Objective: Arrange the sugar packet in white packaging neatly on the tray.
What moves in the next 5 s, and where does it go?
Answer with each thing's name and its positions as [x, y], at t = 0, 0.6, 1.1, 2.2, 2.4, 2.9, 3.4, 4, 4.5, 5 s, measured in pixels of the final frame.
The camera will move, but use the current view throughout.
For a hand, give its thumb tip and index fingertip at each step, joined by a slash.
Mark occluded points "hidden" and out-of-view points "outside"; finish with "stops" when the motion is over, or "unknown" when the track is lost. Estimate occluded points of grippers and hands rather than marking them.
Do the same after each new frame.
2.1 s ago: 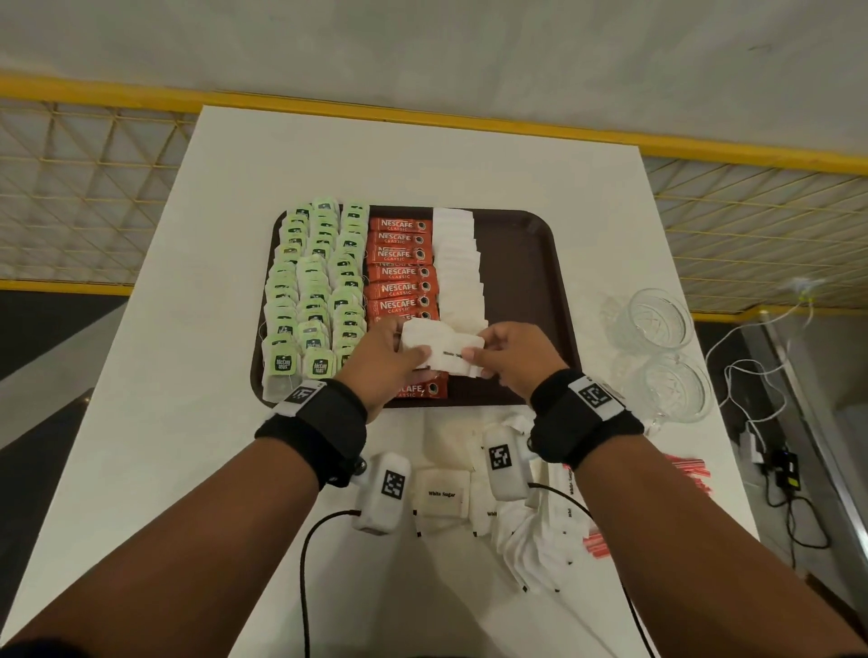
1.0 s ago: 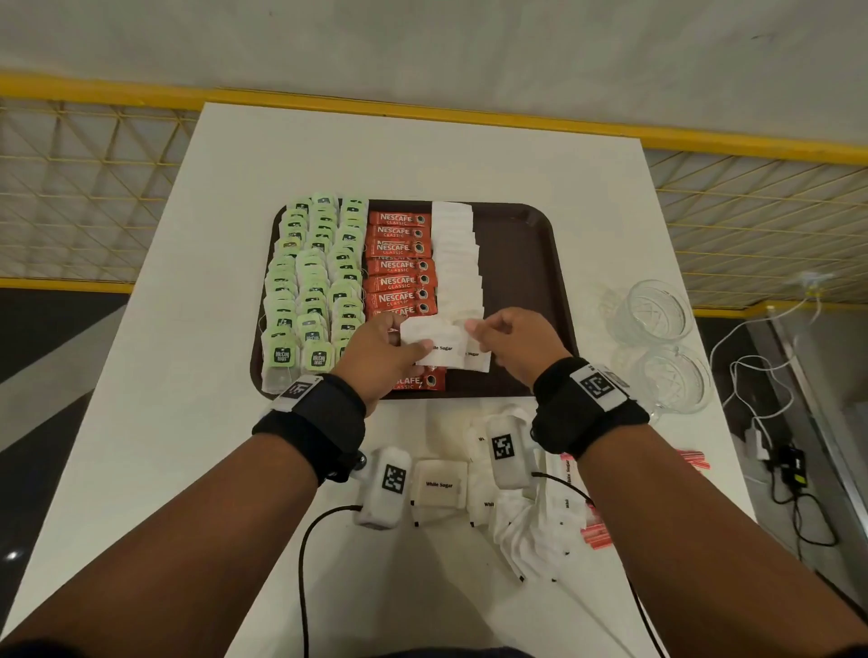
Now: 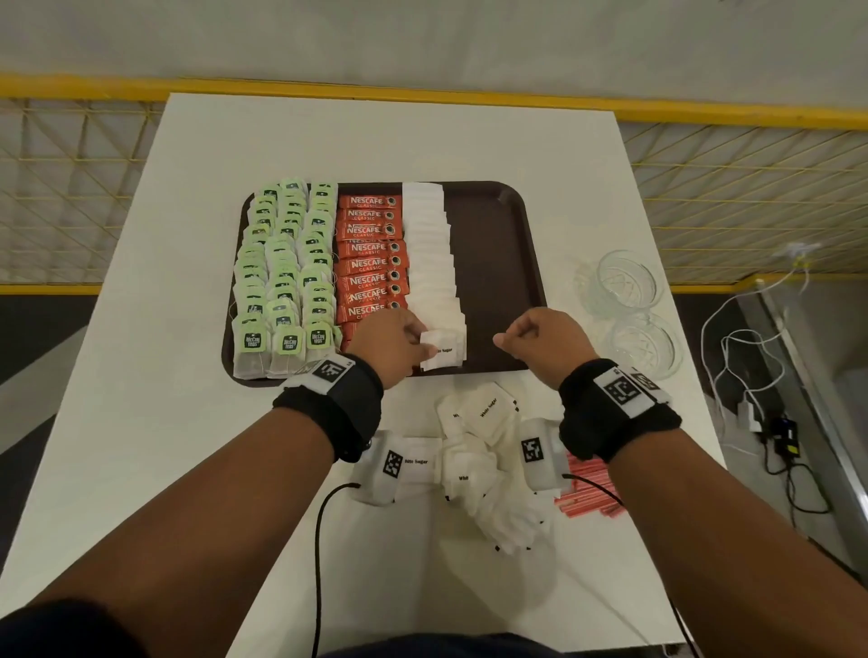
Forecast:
stack of white sugar packets: [419, 461] [419, 461] [415, 464] [392, 408] [384, 388] [373, 384] [389, 397] [386, 431] [407, 339] [412, 232]
white sugar packet: hidden hidden hidden hidden hidden hidden [545, 458] [425, 404] [452, 344] [456, 223]
left hand: [433, 345]/[423, 336] [415, 433]/[412, 416] [414, 481]/[406, 440] [400, 428]/[393, 409] [392, 401]/[390, 386] [381, 401]/[385, 371] [388, 410]/[403, 386] [405, 382]/[433, 395] [426, 331]/[434, 313] [434, 235]/[424, 205]
right hand: [496, 334]/[513, 340] [510, 509]/[491, 466] [570, 482]/[512, 447] [539, 465]/[517, 446] [533, 475]/[501, 443] [526, 479]/[510, 470] [538, 460]/[533, 458] [409, 417]/[410, 410] [457, 363]/[443, 319] [460, 244]/[461, 241]

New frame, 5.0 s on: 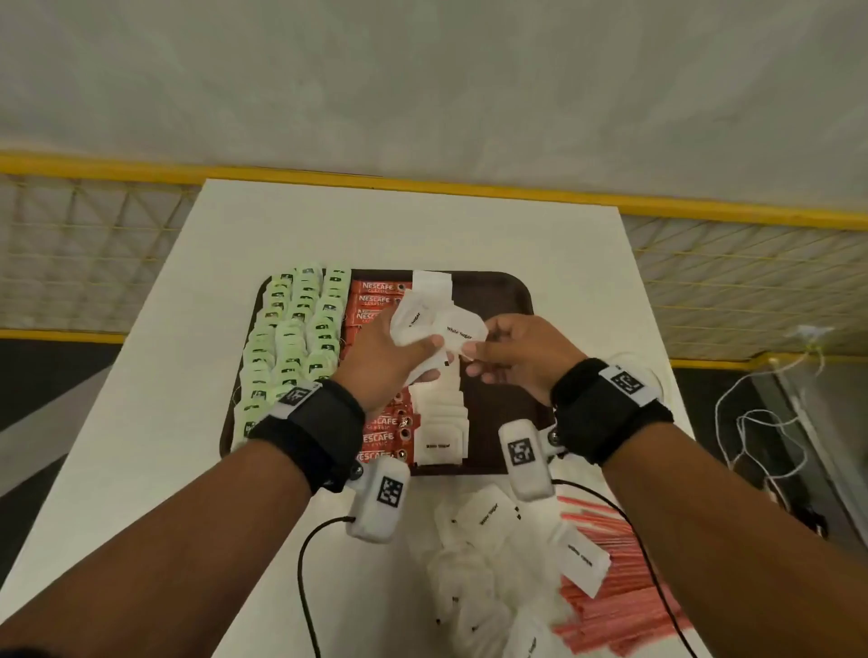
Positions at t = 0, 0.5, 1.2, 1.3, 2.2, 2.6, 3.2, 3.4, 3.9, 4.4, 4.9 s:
stack of white sugar packets: [418, 334] [398, 314] [409, 308] [414, 303] [416, 300] [406, 301] [416, 289] [410, 286] [415, 296] [423, 298] [420, 304]
white sugar packet: [461, 331] [478, 284] [469, 273] [469, 273] [469, 273] [469, 273] hidden hidden hidden hidden hidden
white sugar packet: hidden hidden [432, 310] [434, 301] [437, 305] [476, 292] [469, 278] hidden hidden hidden hidden
white sugar packet: hidden hidden hidden hidden hidden [410, 319] [432, 310] [475, 292] [472, 304] hidden hidden
left hand: [439, 339]/[431, 308] [407, 312]/[410, 301] [425, 314]/[422, 292] [429, 306]/[426, 286] [433, 307]/[431, 289] [407, 308]/[417, 289] [430, 296]/[433, 286] [410, 286]/[422, 282] [423, 302]/[422, 296] [417, 296]/[430, 297] [416, 307]/[417, 302]
right hand: [464, 348]/[466, 342] [489, 294]/[489, 290] [438, 305]/[445, 312] [442, 314]/[446, 310] [443, 313]/[448, 316] [489, 299]/[488, 301] [442, 313]/[449, 314] [485, 297]/[489, 298] [486, 297]/[497, 299] [490, 312]/[492, 309] [485, 305]/[500, 318]

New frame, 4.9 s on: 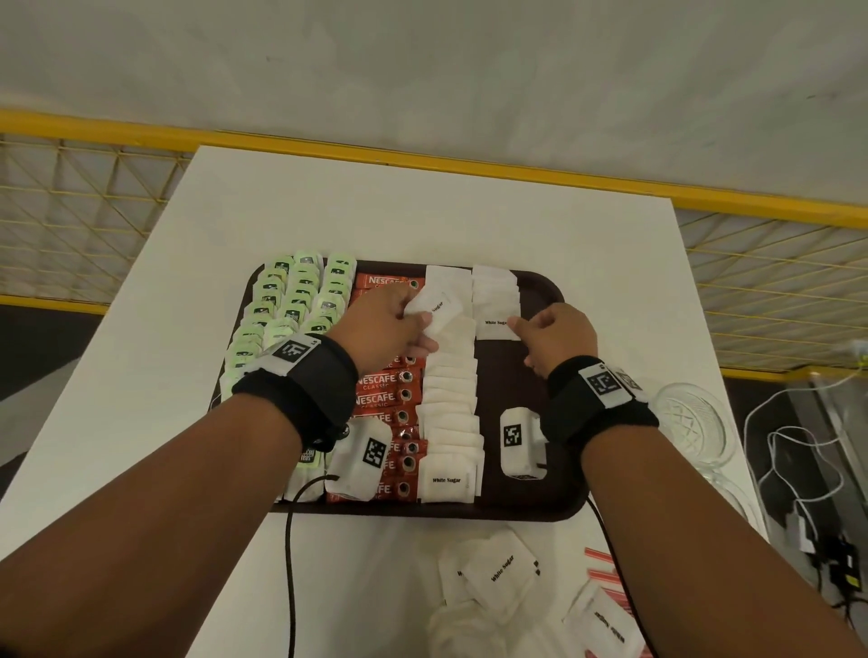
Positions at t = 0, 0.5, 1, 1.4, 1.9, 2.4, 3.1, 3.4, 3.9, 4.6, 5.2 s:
white sugar packet: [605, 623] [605, 623] [605, 623] [605, 623] [602, 617] [591, 610] [602, 613] [625, 608] [470, 521] [444, 370] [509, 340]
few white sugar packets: [494, 571] [494, 571] [494, 571] [494, 571] [504, 574] [509, 560] [511, 559] [514, 554] [385, 497] [384, 346] [403, 322]
left hand: [429, 314]/[430, 306] [435, 318]/[439, 314] [403, 382]/[408, 382] [450, 536]/[447, 533] [493, 564]/[463, 515] [507, 581]/[477, 518] [509, 589]/[482, 541] [518, 570]/[496, 512] [393, 507]/[409, 462] [415, 356]/[427, 328] [410, 309]/[417, 294]
right hand: [511, 312]/[527, 328] [515, 330]/[517, 330] [514, 325]/[525, 343] [593, 547]/[609, 565] [611, 653]/[637, 597] [608, 653]/[632, 588] [628, 639]/[618, 600] [636, 630]/[627, 625] [463, 551]/[469, 540] [431, 385]/[461, 379] [523, 355]/[529, 348]

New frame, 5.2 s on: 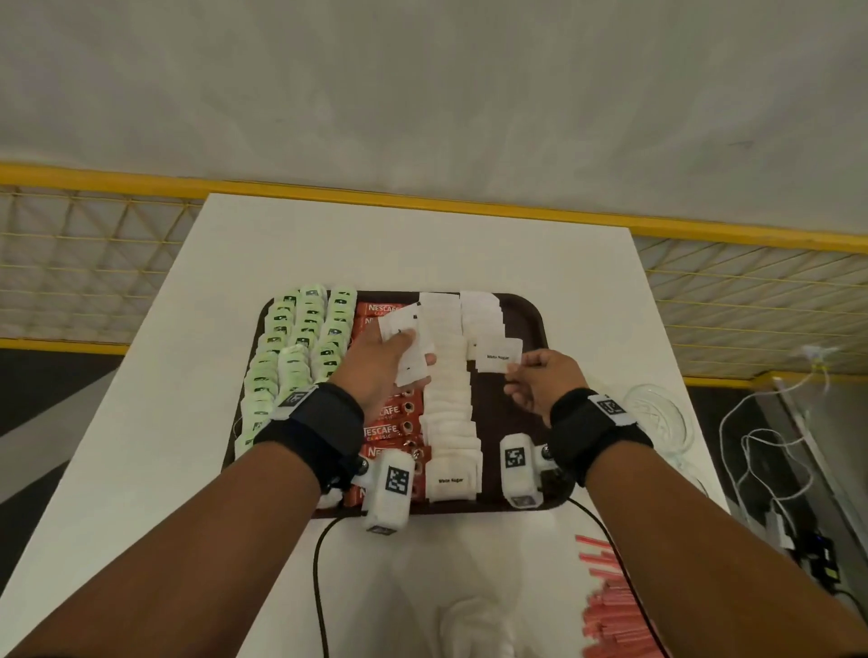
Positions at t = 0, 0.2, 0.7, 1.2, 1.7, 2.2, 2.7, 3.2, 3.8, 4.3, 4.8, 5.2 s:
few white sugar packets: [407, 342] [403, 352] [416, 351] [429, 369] [415, 361] [434, 382] [426, 378] [452, 389] [492, 384] stops
white sugar packet: hidden hidden hidden [448, 375] [489, 365] hidden hidden hidden hidden hidden hidden hidden
white sugar packet: hidden hidden hidden hidden hidden [449, 376] [496, 373] hidden hidden hidden hidden hidden
bunch of white sugar packets: [479, 631] [479, 631] [479, 631] [479, 631] [479, 631] [479, 631] [479, 631] [479, 631] [479, 631] [479, 631] [508, 642] [496, 628]
left hand: [413, 330]/[417, 318] [408, 342]/[409, 328] [431, 354]/[426, 334] [431, 348]/[442, 343] [411, 347]/[421, 343] [445, 364]/[444, 380] [429, 382]/[427, 349] [448, 382]/[450, 373] [428, 387]/[431, 382] [429, 492]/[428, 491] outside/[463, 587] outside/[463, 600]
right hand: [511, 368]/[515, 362] [500, 363]/[506, 362] [442, 356]/[456, 363] [473, 376]/[471, 371] [505, 376]/[508, 374] [453, 362]/[463, 353] [509, 377]/[516, 374] [478, 361]/[482, 371] [510, 380]/[511, 383] [502, 449]/[516, 456] outside/[555, 651] outside

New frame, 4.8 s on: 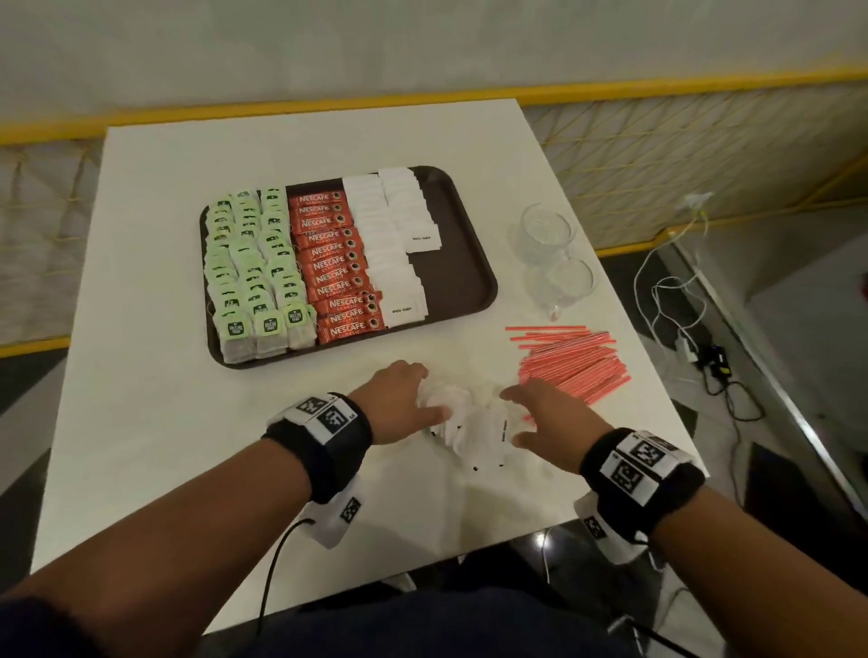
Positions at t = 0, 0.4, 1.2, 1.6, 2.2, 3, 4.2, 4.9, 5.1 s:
bunch of white sugar packets: [475, 425] [465, 421] [452, 391] [394, 318] [375, 267] [375, 257] [375, 267] [386, 274] [381, 272]
white sugar packet: hidden hidden hidden hidden [406, 256] [418, 239] hidden hidden hidden
left hand: [451, 411]/[428, 377] [462, 428]/[430, 387] [455, 407]/[455, 392] [401, 324]/[398, 301] [381, 247]/[374, 231] [382, 234]/[375, 222] [391, 252]/[384, 232] [395, 258]/[387, 241] [400, 253]/[392, 241]
right hand: [511, 439]/[500, 393] [487, 457]/[491, 405] [464, 422]/[477, 393] [388, 336]/[413, 315] [416, 252]/[424, 249] [409, 220]/[421, 227] [424, 246]/[425, 249] [419, 238]/[429, 246] [426, 254]/[427, 253]

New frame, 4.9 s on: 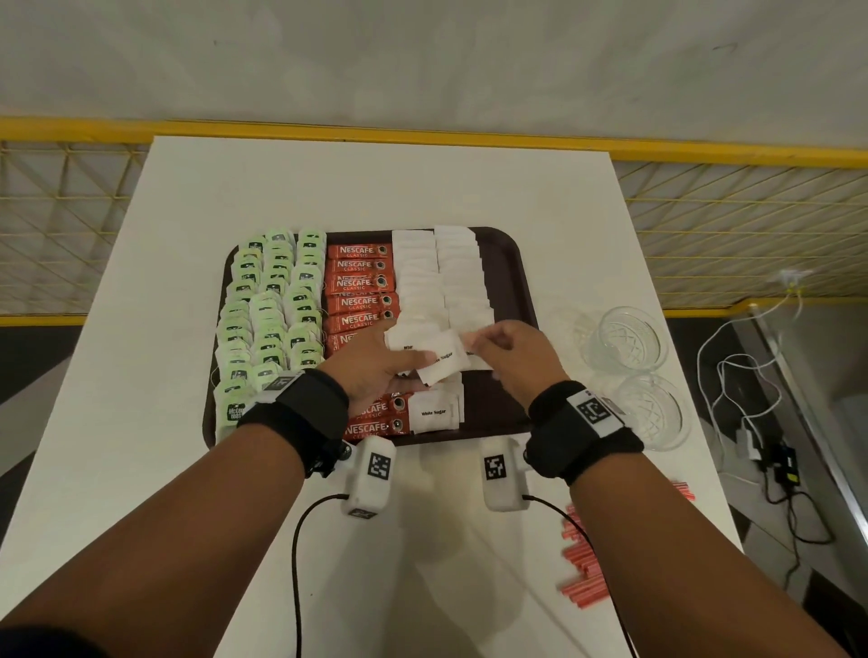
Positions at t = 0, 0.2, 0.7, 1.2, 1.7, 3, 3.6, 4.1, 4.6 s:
bunch of white sugar packets: [423, 347] [418, 345] [409, 349] [421, 354] [430, 365] [429, 375] [452, 384] [438, 385] [441, 404]
white sugar packet: [443, 358] [460, 355] [476, 362] hidden hidden hidden hidden hidden hidden
white sugar packet: hidden hidden hidden hidden [443, 371] [490, 395] hidden hidden hidden
white sugar packet: hidden hidden hidden hidden hidden hidden [469, 403] [487, 405] hidden
left hand: [435, 358]/[430, 326] [442, 354]/[436, 328] [416, 352]/[420, 332] [430, 353]/[432, 333] [438, 370]/[435, 343] [432, 375]/[439, 363] [465, 393]/[461, 371] [443, 386]/[445, 375] [445, 398]/[431, 405]
right hand: [469, 334]/[479, 340] [474, 352]/[475, 348] [488, 356]/[503, 362] [499, 355]/[502, 360] [490, 350]/[506, 363] [507, 388]/[510, 388] [475, 398]/[480, 391] [497, 385]/[510, 379] [494, 404]/[505, 397]

